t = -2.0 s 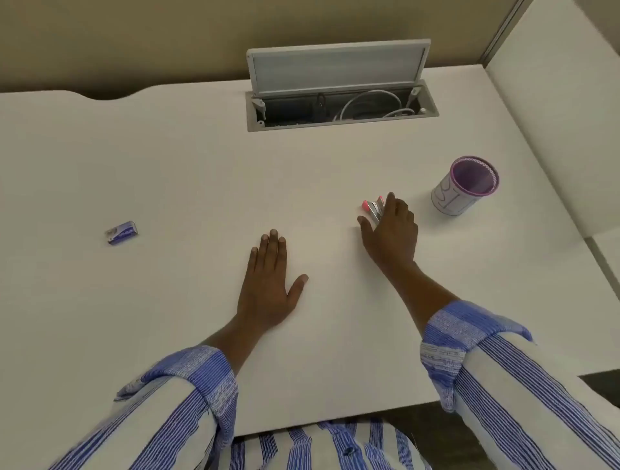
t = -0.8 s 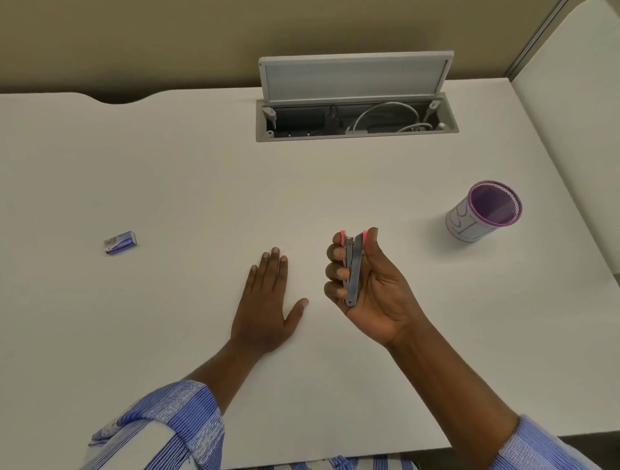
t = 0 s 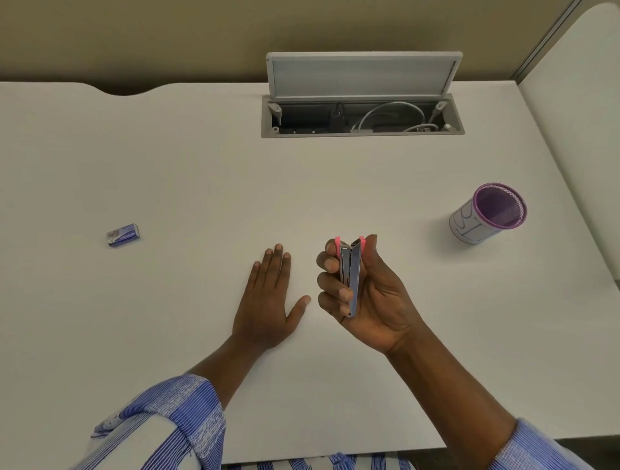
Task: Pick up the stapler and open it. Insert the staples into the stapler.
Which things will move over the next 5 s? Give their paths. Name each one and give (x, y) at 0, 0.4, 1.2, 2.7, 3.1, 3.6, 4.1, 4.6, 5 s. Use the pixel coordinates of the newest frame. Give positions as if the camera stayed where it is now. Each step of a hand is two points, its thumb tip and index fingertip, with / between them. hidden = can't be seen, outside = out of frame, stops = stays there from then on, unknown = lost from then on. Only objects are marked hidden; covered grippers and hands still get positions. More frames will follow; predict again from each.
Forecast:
small metal stapler with pink tips: (351, 274) (352, 274) (362, 291) (375, 263) (352, 282) (324, 274) (323, 298) (329, 294) (341, 293)
left hand: (303, 294)/(285, 256) (304, 293)/(285, 257) (304, 294)/(285, 257) (346, 248)/(347, 270) (318, 249)/(336, 253) (304, 242)/(324, 251) (307, 240)/(329, 245) (315, 242)/(339, 240) (323, 245)/(346, 246)
right hand: (357, 238)/(321, 252) (358, 236)/(321, 250) (368, 246)/(333, 268) (369, 253)/(359, 281) (337, 256)/(338, 257) (330, 277)/(334, 272) (333, 302)/(332, 302) (335, 276)/(323, 289) (340, 260)/(318, 277)

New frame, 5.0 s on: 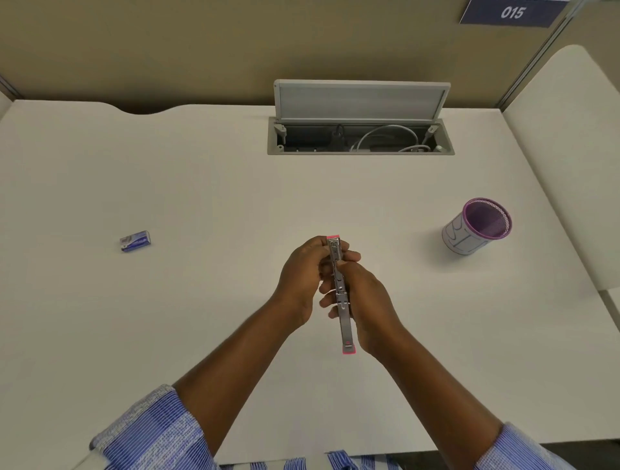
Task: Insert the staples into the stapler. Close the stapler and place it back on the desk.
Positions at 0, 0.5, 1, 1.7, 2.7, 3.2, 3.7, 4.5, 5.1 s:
small metal stapler with pink tips: (341, 294) (348, 299) (350, 304) (347, 310) (320, 267) (319, 255) (350, 297) (341, 271) (343, 267)
left hand: (325, 249)/(346, 251) (334, 249)/(351, 255) (332, 249)/(349, 257) (328, 250)/(350, 262) (300, 242)/(344, 246) (299, 241)/(338, 240) (306, 259)/(310, 277) (349, 275)/(330, 269) (292, 248)/(317, 274)
right hand: (341, 263)/(320, 278) (343, 248)/(339, 289) (345, 251)/(339, 294) (341, 265)/(329, 295) (322, 291)/(322, 266) (324, 273)/(326, 256) (347, 263)/(329, 276) (344, 259)/(317, 261) (342, 256)/(337, 286)

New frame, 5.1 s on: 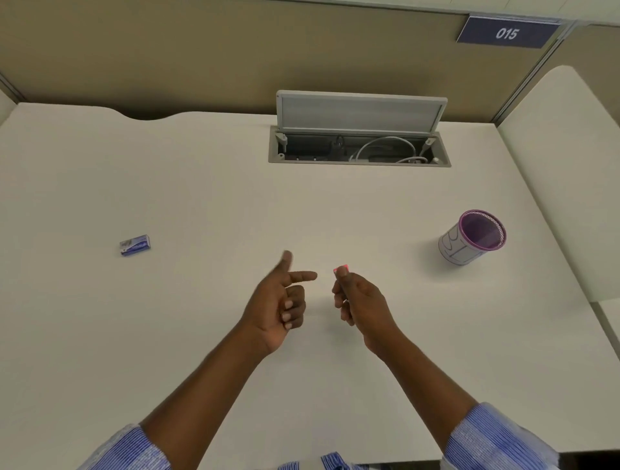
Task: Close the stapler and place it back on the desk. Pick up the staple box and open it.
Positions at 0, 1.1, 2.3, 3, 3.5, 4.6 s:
small metal stapler with pink tips: (342, 274) hidden (328, 284) stops
left hand: (293, 255)/(317, 281) (253, 242)/(326, 238) (328, 248)/(374, 257) (406, 350)/(389, 293) (400, 346)/(392, 294) (165, 277)/(133, 272)
right hand: (341, 264)/(336, 294) (345, 288)/(340, 279) (404, 284)/(394, 284) (480, 238)/(474, 240) (504, 227)/(491, 221) (306, 319)/(311, 299)

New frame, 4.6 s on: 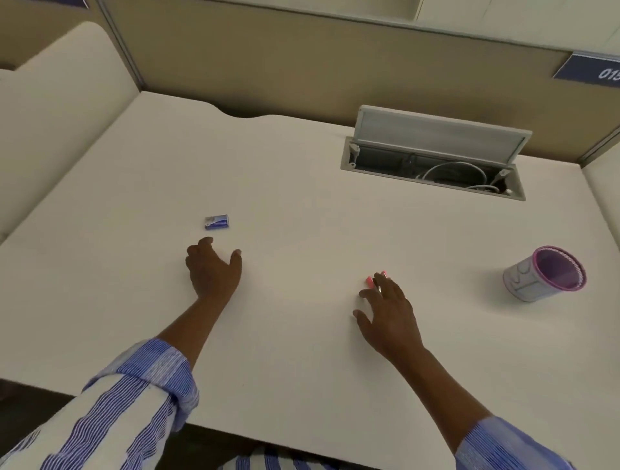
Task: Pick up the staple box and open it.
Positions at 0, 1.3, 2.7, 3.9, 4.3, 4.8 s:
small blue staple box: (216, 222) (316, 290) (308, 284) stops
short strip of staples: hidden hidden hidden (329, 283) (354, 286) hidden
left hand: (237, 255)/(212, 245) (324, 305)/(309, 284) (297, 278)/(297, 284) (300, 280)/(299, 288) (296, 279)/(288, 277) (300, 281)/(294, 275)
right hand: (357, 320)/(364, 302) (331, 299)/(324, 291) (331, 291)/(327, 282) (346, 283)/(333, 282) (358, 286)/(350, 277) (325, 283)/(330, 289)

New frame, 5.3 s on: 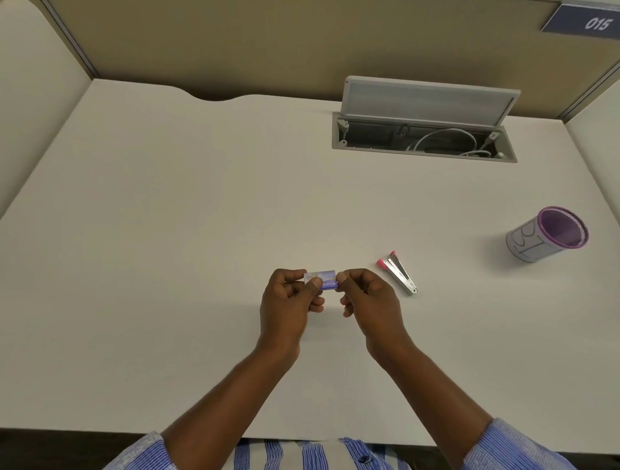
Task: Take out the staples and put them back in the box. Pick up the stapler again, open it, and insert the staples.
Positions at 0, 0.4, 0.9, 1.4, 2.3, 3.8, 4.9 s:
small metal stapler with pink tips: (397, 273) (397, 273) (397, 273) (397, 273) (397, 268) (466, 302) (460, 339)
small blue staple box: (323, 280) (295, 268) (221, 221) stops
short strip of staples: hidden hidden (342, 317) (333, 301) hidden hidden hidden
left hand: (315, 279)/(305, 274) (287, 264)/(282, 259) (216, 218)/(210, 218) (262, 235)/(266, 233) (356, 303)/(354, 303) (468, 320)/(458, 323) (457, 313)/(456, 297)
right hand: (344, 274)/(340, 280) (335, 287)/(331, 283) (344, 312)/(331, 301) (346, 271)/(328, 281) (386, 274)/(396, 260) (453, 267)/(430, 275) (451, 288)/(422, 290)

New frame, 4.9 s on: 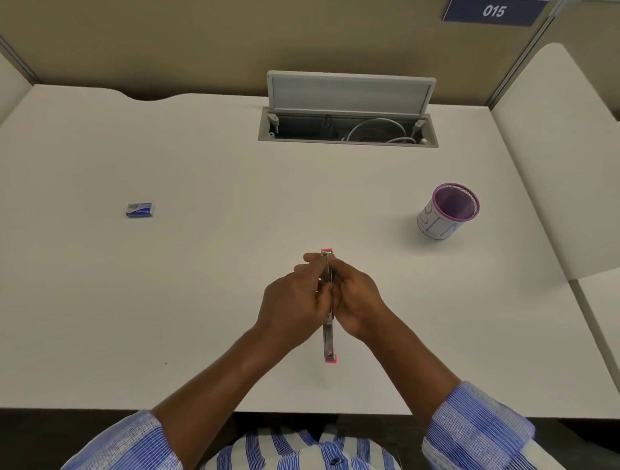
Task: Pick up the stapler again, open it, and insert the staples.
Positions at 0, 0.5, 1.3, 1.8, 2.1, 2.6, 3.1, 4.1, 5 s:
small metal stapler with pink tips: (328, 305) (317, 309) (310, 306) (304, 307) (306, 309) (321, 315) (347, 312) (357, 319) (365, 329)
short strip of staples: hidden hidden hidden (280, 262) (289, 262) (295, 265) (320, 269) hidden hidden
left hand: (326, 281)/(329, 267) (317, 275)/(311, 280) (313, 292)/(316, 281) (271, 261)/(287, 256) (281, 259)/(293, 256) (292, 265)/(297, 268) (314, 272)/(319, 271) (344, 269)/(343, 277) (332, 296)/(343, 309)
right hand: (332, 260)/(310, 264) (320, 261)/(301, 272) (309, 255)/(293, 265) (307, 255)/(285, 265) (309, 252)/(282, 265) (302, 260)/(297, 272) (323, 268)/(317, 276) (362, 243)/(337, 273) (357, 250)/(328, 286)

